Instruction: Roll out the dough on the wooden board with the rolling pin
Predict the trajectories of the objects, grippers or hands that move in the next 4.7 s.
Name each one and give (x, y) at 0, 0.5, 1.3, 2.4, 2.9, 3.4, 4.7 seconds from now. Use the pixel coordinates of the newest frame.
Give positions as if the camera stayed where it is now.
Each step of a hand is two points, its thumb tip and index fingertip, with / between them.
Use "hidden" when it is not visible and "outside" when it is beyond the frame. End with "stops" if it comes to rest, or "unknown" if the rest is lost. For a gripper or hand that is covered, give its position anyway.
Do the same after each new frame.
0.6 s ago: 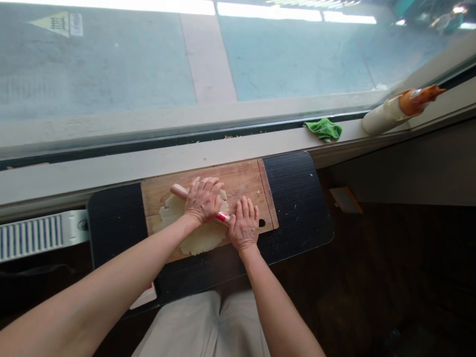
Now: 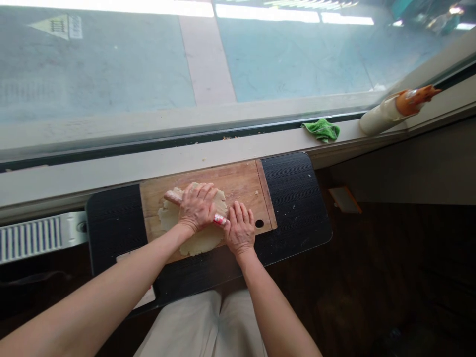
wooden rolling pin: (202, 211) (204, 207) (204, 204) (202, 207) (207, 201) (204, 201) (212, 192)
left hand: (216, 201)/(221, 188) (219, 198)/(223, 186) (219, 195)/(221, 182) (216, 196)/(217, 182) (222, 184)/(223, 170) (220, 185)/(221, 175) (214, 166)/(214, 161)
right hand: (228, 219)/(231, 206) (229, 216)/(233, 204) (230, 212)/(232, 201) (226, 215)/(229, 200) (232, 205)/(237, 191) (229, 204)/(234, 190) (232, 190)/(231, 181)

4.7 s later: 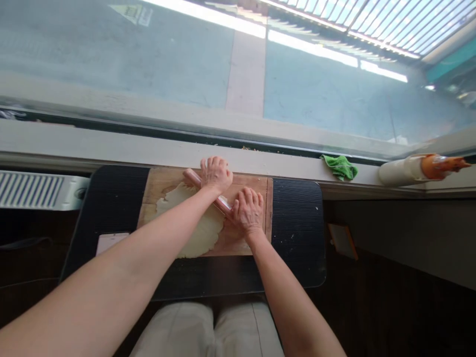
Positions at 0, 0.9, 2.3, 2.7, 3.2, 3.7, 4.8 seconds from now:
wooden rolling pin: (216, 197) (193, 224) (179, 214) (182, 220) (181, 214) (209, 184) (200, 188)
left hand: (227, 172)/(227, 167) (175, 224)/(174, 208) (160, 209)/(157, 192) (167, 219)/(164, 201) (132, 226)/(139, 215) (165, 227)/(166, 232) (180, 220)/(182, 210)
right hand: (236, 201)/(238, 192) (203, 202)/(203, 201) (187, 183)/(185, 174) (193, 199)/(188, 187) (207, 217)/(201, 211) (216, 200)/(216, 196) (203, 208)/(203, 199)

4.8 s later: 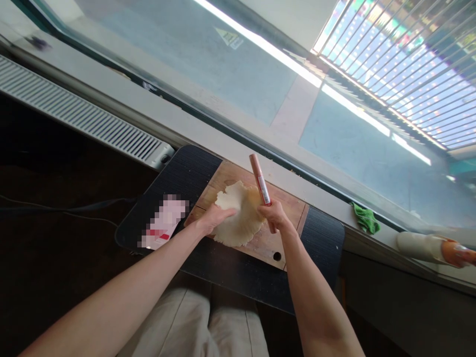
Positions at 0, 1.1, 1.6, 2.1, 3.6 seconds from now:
wooden rolling pin: (263, 192) (270, 193) (282, 213) stops
left hand: (240, 211)/(237, 203) (244, 209)/(243, 209) (243, 205)/(245, 209) (240, 202)/(242, 208) (241, 210)/(242, 213)
right hand: (259, 208)/(257, 201) (259, 206)/(264, 208) (282, 225)/(286, 216) (268, 224)/(263, 226) (255, 216)/(254, 221)

